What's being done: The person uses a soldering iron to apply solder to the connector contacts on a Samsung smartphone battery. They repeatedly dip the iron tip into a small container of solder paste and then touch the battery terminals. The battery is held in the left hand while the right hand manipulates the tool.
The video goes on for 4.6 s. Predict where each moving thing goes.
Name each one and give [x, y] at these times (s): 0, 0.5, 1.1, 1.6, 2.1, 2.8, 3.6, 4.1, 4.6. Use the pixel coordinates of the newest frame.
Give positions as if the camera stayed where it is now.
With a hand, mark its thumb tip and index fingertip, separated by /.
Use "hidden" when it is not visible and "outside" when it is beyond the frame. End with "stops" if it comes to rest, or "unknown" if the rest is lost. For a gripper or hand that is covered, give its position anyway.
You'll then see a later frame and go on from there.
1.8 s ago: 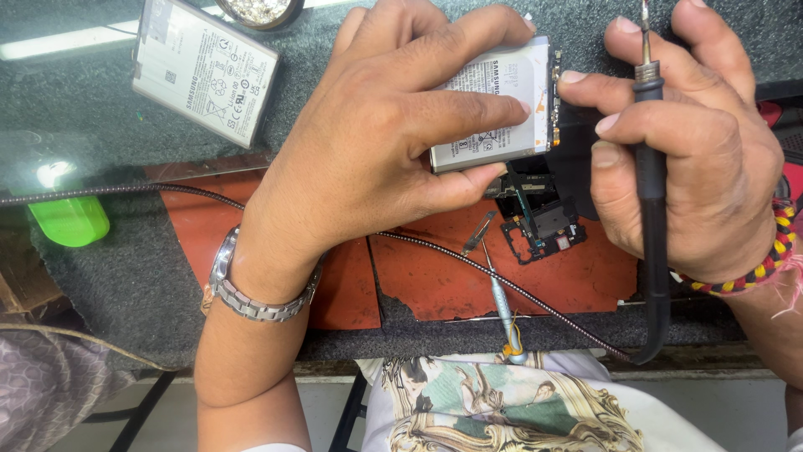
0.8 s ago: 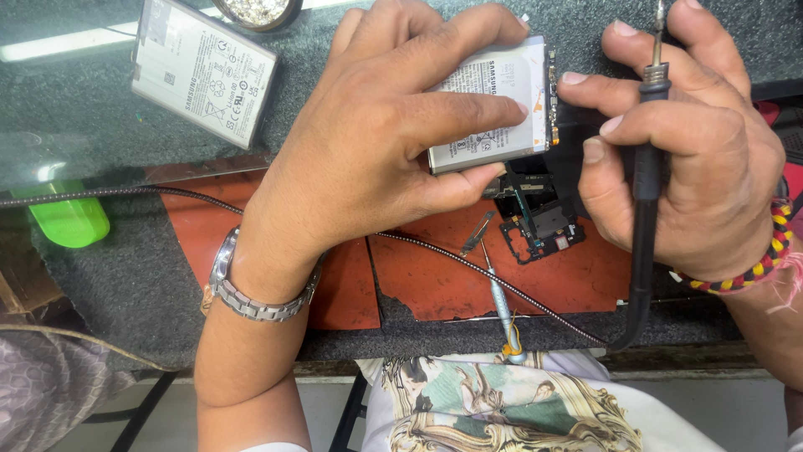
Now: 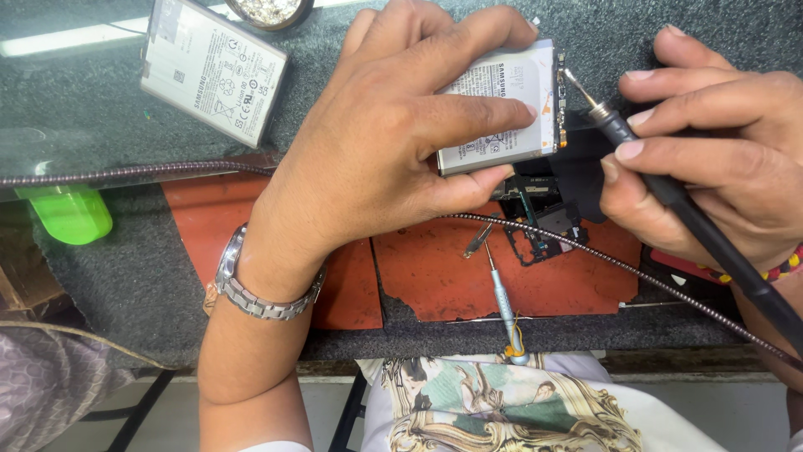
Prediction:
black soldering iron: [686, 211] [664, 217] [684, 204] [692, 197] [694, 195] [692, 193] [690, 193] [697, 193] [703, 187]
right hand: [603, 174]/[631, 143] [590, 186]/[605, 169] [603, 181]/[625, 152] [613, 175]/[642, 150] [602, 183]/[640, 153] [615, 172]/[635, 149] [612, 172]/[634, 147] [609, 182]/[637, 152] [620, 165]/[643, 144]

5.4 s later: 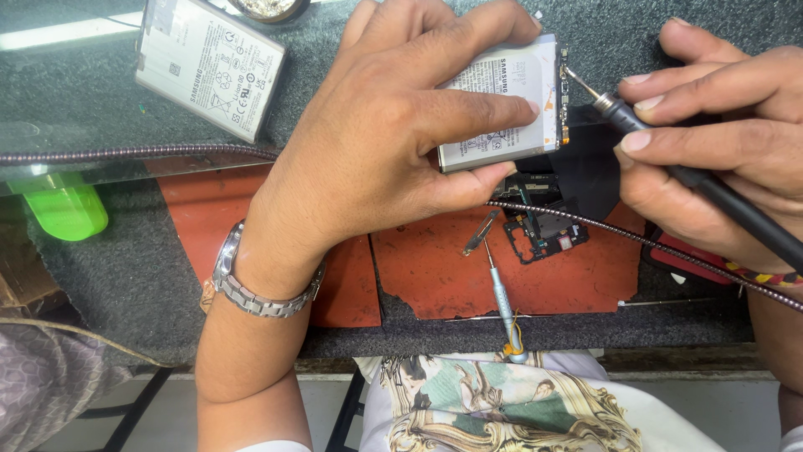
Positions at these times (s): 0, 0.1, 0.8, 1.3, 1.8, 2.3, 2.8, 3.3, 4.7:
black soldering iron: [703, 183] [703, 185] [703, 181] [703, 186] [709, 180] [709, 179] [713, 174] [714, 172] [716, 196]
right hand: [620, 157]/[642, 140] [619, 157]/[638, 141] [621, 156]/[640, 140] [620, 161]/[644, 143] [627, 159]/[650, 139] [625, 167]/[648, 142] [632, 165]/[655, 145] [636, 162]/[656, 140] [636, 203]/[667, 171]

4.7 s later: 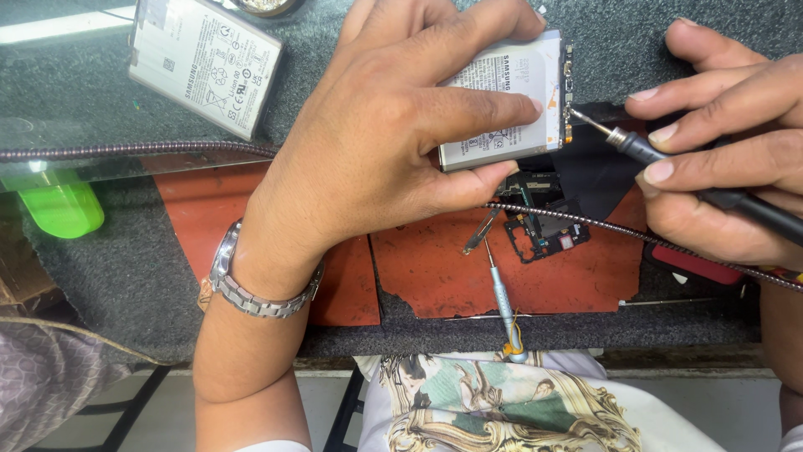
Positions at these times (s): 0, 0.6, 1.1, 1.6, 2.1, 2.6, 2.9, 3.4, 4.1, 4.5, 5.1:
black soldering iron: [719, 196] [720, 196] [724, 198] [722, 200] [726, 197] [729, 193] [716, 174] [711, 176] [722, 171] [716, 173] [714, 174]
right hand: [638, 202]/[671, 170] [633, 197]/[666, 169] [641, 207]/[670, 177] [632, 201]/[662, 178] [638, 204]/[670, 174] [641, 184]/[674, 156] [633, 152]/[667, 126] [628, 157]/[652, 133] [637, 155]/[665, 130] [634, 154]/[663, 130] [633, 158]/[657, 133]

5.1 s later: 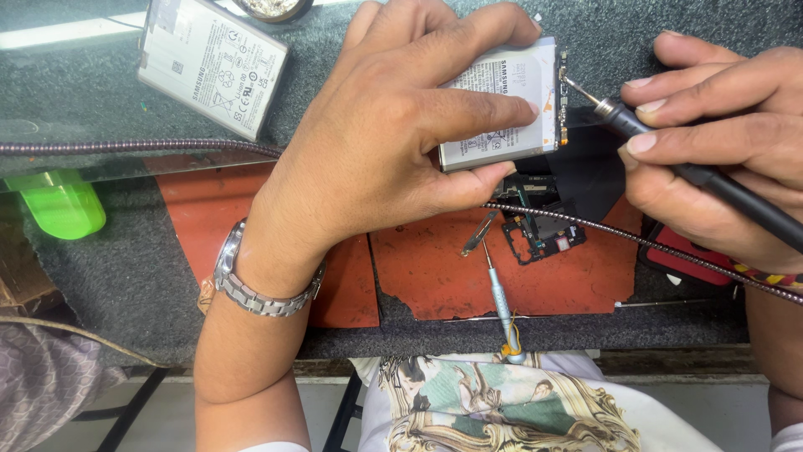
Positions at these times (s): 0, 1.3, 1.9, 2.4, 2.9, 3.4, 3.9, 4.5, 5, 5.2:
black soldering iron: [705, 177] [705, 178] [706, 176] [713, 174] [713, 168] [715, 149] [726, 128] [748, 240] [719, 244] [728, 272]
round yellow tin of solder paste: [271, 3] [271, 3] [271, 3] [271, 3] [271, 3] [271, 3] outside [566, 264] [554, 279] [544, 265]
left hand: [485, 178]/[523, 118] [485, 174]/[514, 120] [485, 175]/[514, 120] [492, 177]/[516, 117] [486, 174]/[517, 106] [497, 176]/[516, 64] [320, 0]/outside [531, 278]/[503, 153] [513, 313]/[543, 196] [495, 294]/[538, 191]
right hand: [627, 162]/[650, 138] [623, 164]/[644, 140] [625, 159]/[647, 138] [630, 157]/[660, 134] [627, 143]/[658, 118] [633, 122]/[671, 93] [647, 92]/[694, 58] [623, 270]/[690, 229] [607, 292]/[659, 255] [618, 312]/[667, 286]

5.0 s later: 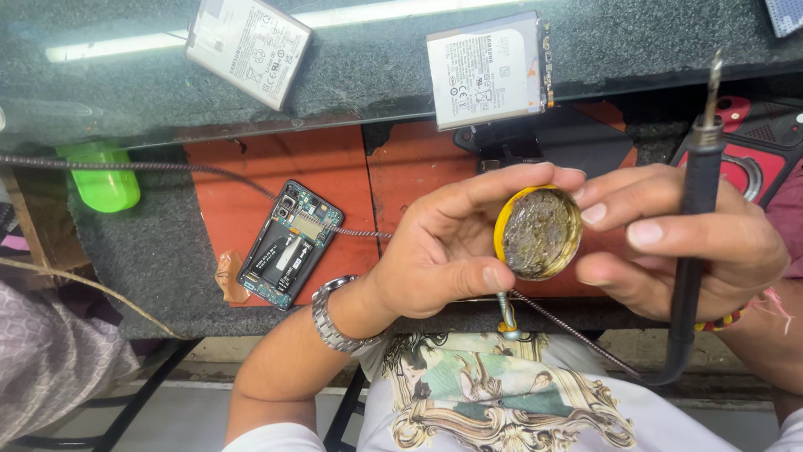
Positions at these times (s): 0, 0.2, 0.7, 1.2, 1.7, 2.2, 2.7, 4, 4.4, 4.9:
black soldering iron: [696, 213] [705, 239] [663, 299] [659, 296] [660, 297] [637, 310] [637, 311] [633, 311] [643, 306] [636, 311]
round yellow tin of solder paste: [538, 232] [529, 218] [534, 220] [535, 222] [535, 219] [534, 215] stops
left hand: [505, 275]/[535, 173] [488, 257]/[529, 168] [506, 269]/[528, 172] [509, 269]/[530, 172] [509, 268]/[530, 170] [511, 264]/[531, 165] [510, 265]/[527, 165] [508, 267]/[523, 167] stops
right hand: [597, 268]/[641, 224] [608, 285]/[649, 251] [608, 294]/[643, 290] [601, 296]/[633, 292] [609, 297]/[633, 293] [639, 327]/[605, 311] [641, 318]/[604, 304] [627, 319]/[600, 306] [644, 318]/[606, 308] [627, 318]/[597, 307]

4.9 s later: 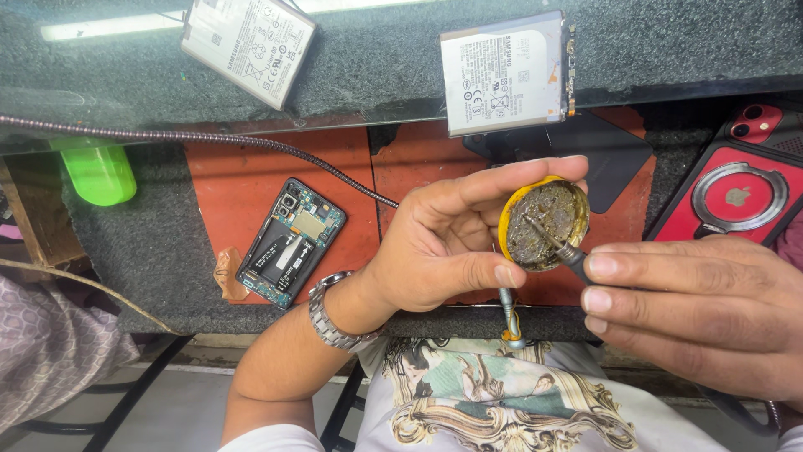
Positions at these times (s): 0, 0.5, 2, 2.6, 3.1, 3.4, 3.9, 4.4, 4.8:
black soldering iron: [646, 326] [653, 326] [754, 200] [721, 168] [728, 170] [728, 144] [717, 148] stops
Samsung battery with exposed connector strip: [506, 74] [506, 74] [506, 74] [506, 74] [501, 87] [493, 92] stops
round yellow tin of solder paste: [543, 223] [542, 221] [258, 29] [246, 22] stops
left hand: [516, 276]/[533, 173] [513, 274]/[529, 173] [312, 87]/[218, 34] [457, 110]/[420, 13] [492, 158]/[500, 25] [492, 166]/[486, 38] [488, 164]/[498, 70] [488, 170]/[494, 49] [497, 168]/[484, 23]
right hand: [636, 332]/[606, 320] [648, 321]/[610, 316] [736, 217]/[793, 191] [668, 166]/[716, 161] [659, 149]/[703, 150] [669, 135]/[727, 121] [653, 137]/[709, 128] stops

